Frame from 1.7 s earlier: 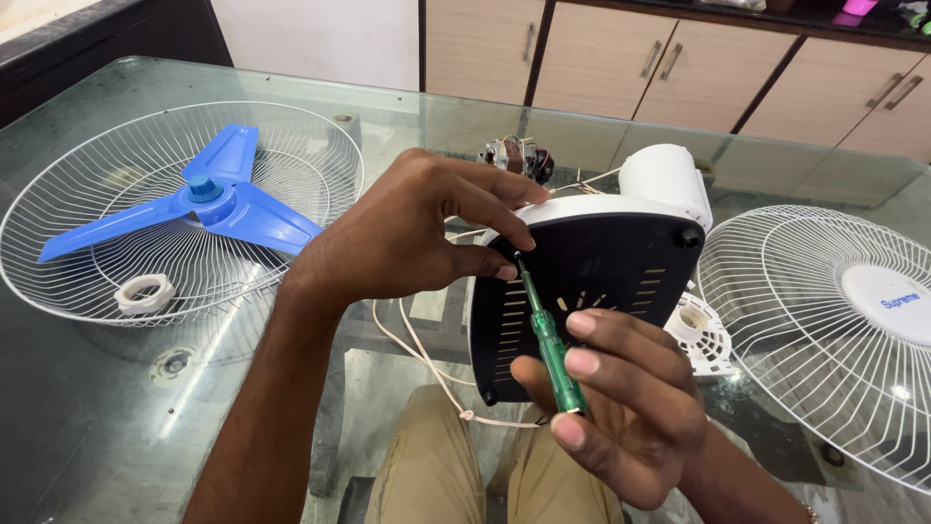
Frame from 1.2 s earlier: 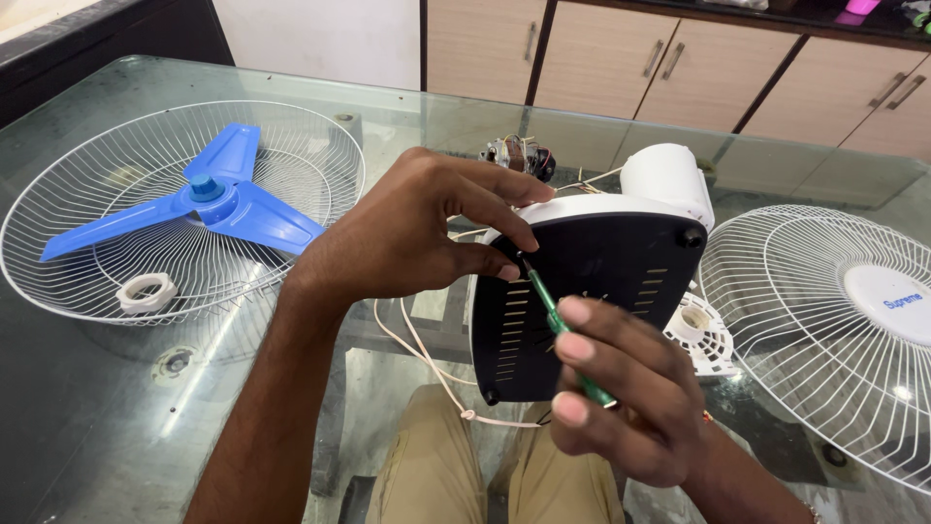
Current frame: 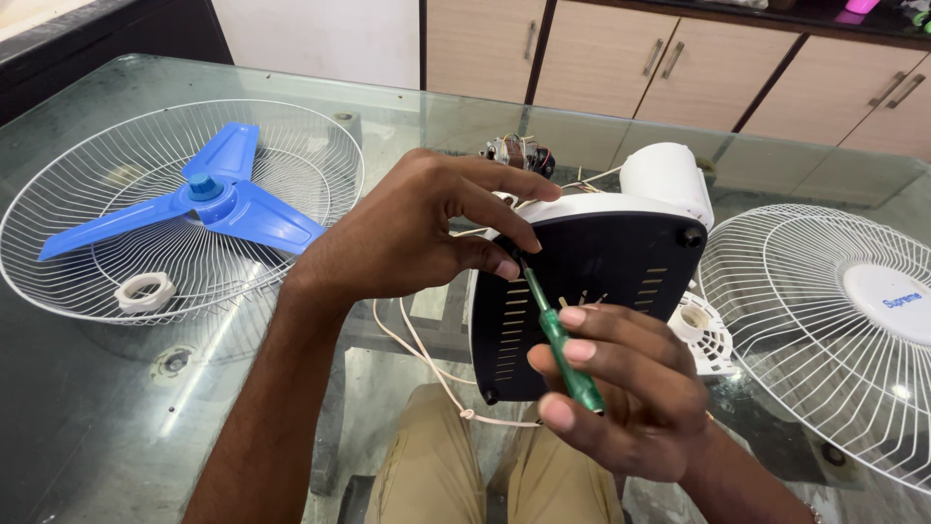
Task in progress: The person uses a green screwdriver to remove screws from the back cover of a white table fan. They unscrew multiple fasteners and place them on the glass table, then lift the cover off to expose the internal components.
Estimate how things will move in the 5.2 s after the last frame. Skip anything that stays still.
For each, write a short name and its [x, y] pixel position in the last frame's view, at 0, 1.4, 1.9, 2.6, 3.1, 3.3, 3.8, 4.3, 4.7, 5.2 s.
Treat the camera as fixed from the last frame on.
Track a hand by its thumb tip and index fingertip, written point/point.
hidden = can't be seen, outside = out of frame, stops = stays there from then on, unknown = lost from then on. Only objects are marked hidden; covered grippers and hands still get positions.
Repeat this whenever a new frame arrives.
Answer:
green screwdriver: [560, 342] [800, 263] [703, 199] [634, 244] [638, 238] stops
white fan base with black cover: [585, 291] [584, 301] [578, 299] [574, 300] [561, 298] [566, 295] [560, 293] stops
black rubber foot with screw: [514, 253] [550, 267] [529, 260] [421, 249] [338, 284] [308, 321] [290, 332] [294, 341] [287, 335] [295, 337]
left hand: [517, 271]/[538, 249] [541, 302]/[564, 260] [525, 286]/[545, 254] [417, 257]/[424, 239] [344, 296]/[347, 283] [307, 329]/[319, 313] [291, 342]/[296, 326] [301, 344]/[290, 338] [299, 340]/[297, 328] [309, 358]/[304, 329]
right hand: [527, 380]/[539, 401] [823, 274]/[930, 208] [695, 220]/[698, 162] [592, 255]/[595, 214] [597, 240]/[597, 204] stops

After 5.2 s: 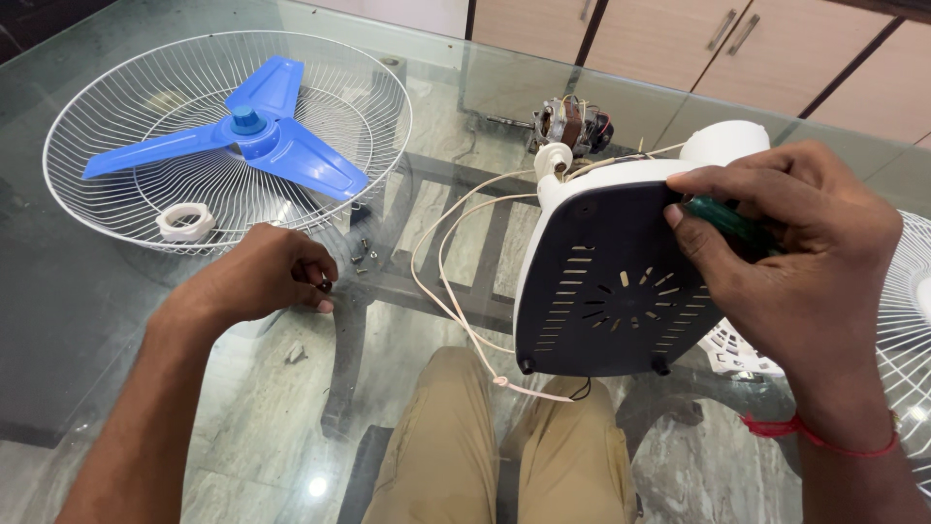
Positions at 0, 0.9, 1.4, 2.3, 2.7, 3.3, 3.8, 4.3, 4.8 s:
green screwdriver: [727, 223] [762, 204] outside [907, 232] [848, 326] [766, 329] [758, 329] [740, 330] [753, 320]
white fan base with black cover: [618, 272] [621, 279] [640, 282] [580, 271] [580, 275] [568, 276] stops
left hand: [336, 309]/[333, 278] [460, 221]/[449, 194] [664, 236]/[669, 141] [593, 234]/[591, 147] [666, 264]/[672, 156] [685, 254]/[667, 159] stops
right hand: [679, 216]/[687, 177] [724, 203]/[751, 153] [917, 173]/[912, 110] [884, 250]/[856, 213] [793, 317]/[863, 290] [716, 306]/[768, 283] [705, 301]/[768, 283] [680, 301]/[740, 285] [688, 266]/[797, 281]

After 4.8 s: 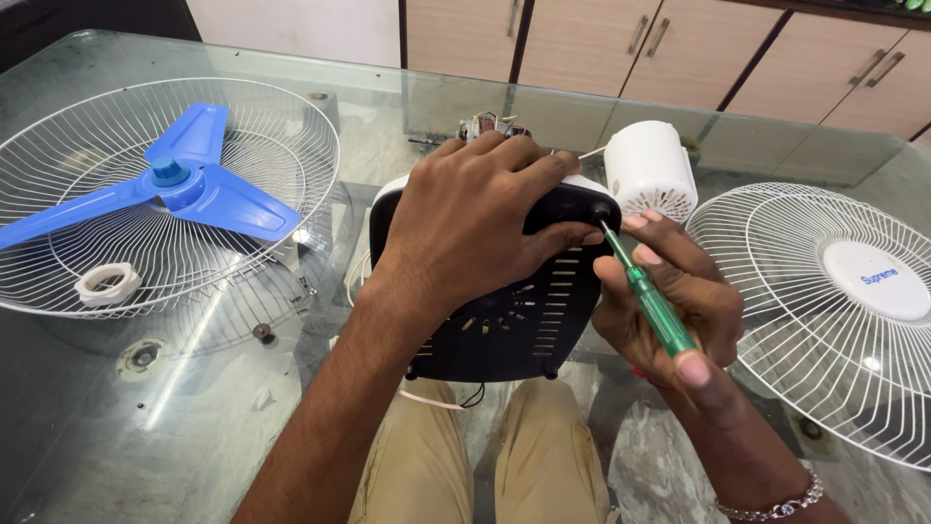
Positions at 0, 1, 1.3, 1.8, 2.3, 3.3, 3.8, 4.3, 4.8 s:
green screwdriver: [652, 301] [626, 301] [628, 307] [633, 303] stops
right hand: [598, 258]/[671, 262] [649, 352]/[633, 261] [654, 361]/[631, 263] [579, 292]/[654, 354] [648, 343]/[649, 279] [652, 352]/[644, 279] [585, 297]/[663, 356] [592, 313]/[650, 321] [573, 287]/[663, 355]

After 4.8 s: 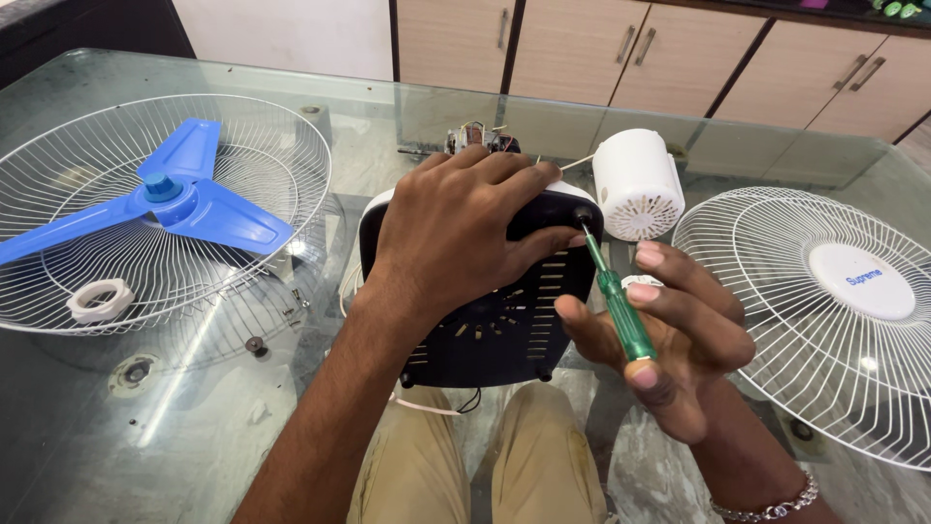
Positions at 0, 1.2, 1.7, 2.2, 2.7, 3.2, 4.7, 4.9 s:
right hand: [560, 295]/[644, 360] [576, 291]/[665, 362] [582, 284]/[659, 368] [571, 294]/[642, 362] [574, 293]/[655, 356] [586, 298]/[648, 356] [591, 313]/[654, 328] [600, 328]/[639, 326]

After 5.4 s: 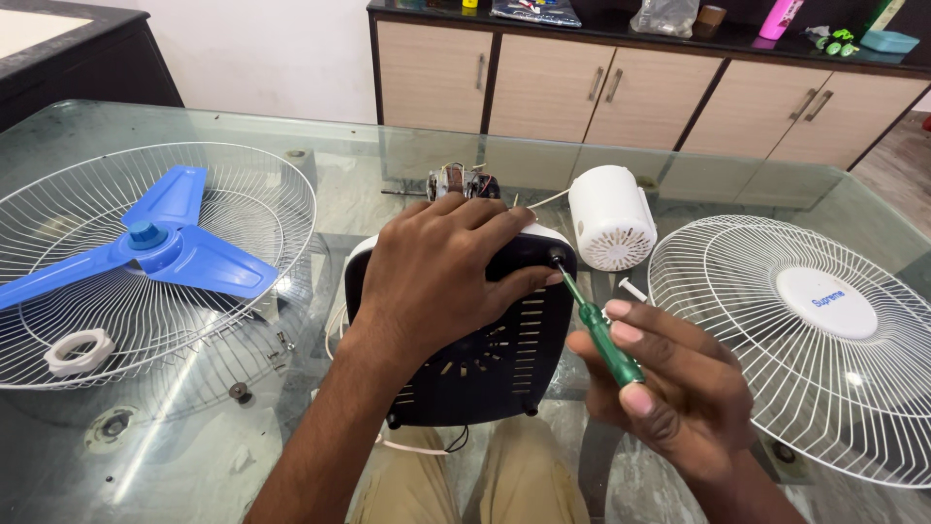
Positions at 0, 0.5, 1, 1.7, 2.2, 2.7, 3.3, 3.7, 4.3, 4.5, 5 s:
right hand: [580, 369]/[621, 370] [577, 393]/[613, 350] [601, 395]/[602, 336] [567, 381]/[603, 370] [640, 377]/[612, 318] [570, 345]/[641, 360] [559, 365]/[625, 363] [632, 375]/[623, 317] [576, 362]/[629, 369] [574, 365]/[632, 367] [573, 362]/[609, 368]

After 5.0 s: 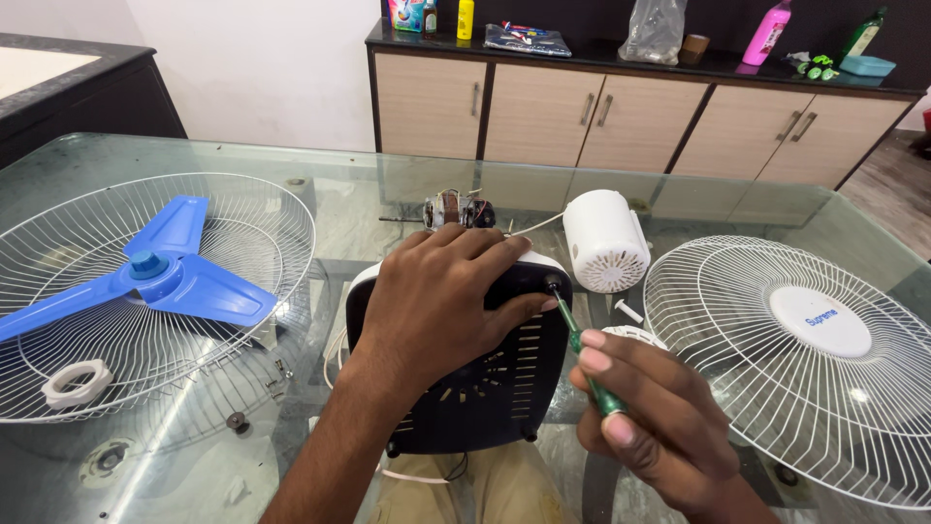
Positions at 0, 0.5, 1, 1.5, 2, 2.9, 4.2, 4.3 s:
right hand: [572, 393]/[606, 402] [580, 397]/[617, 398] [577, 387]/[600, 393] [568, 390]/[623, 408] [577, 402]/[604, 394] [589, 425]/[604, 405] [613, 426]/[599, 364] [615, 427]/[596, 365]

